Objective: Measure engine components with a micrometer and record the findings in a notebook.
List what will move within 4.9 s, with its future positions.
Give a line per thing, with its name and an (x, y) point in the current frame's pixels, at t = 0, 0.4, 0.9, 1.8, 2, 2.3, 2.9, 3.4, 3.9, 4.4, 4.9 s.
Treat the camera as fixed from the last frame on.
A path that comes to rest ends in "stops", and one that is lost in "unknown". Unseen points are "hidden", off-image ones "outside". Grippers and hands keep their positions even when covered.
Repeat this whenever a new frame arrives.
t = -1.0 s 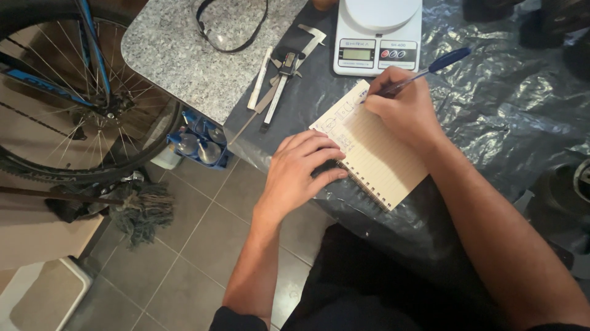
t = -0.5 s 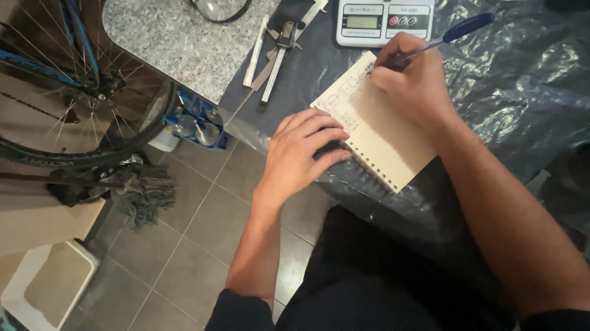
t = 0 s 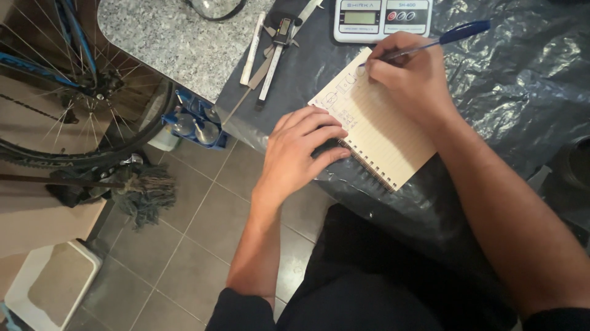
blue ballpoint pen: (425, 45) (423, 47) (426, 46) (427, 44) (427, 42) (429, 40) (426, 51) (426, 52) (422, 56) (428, 57) (428, 51)

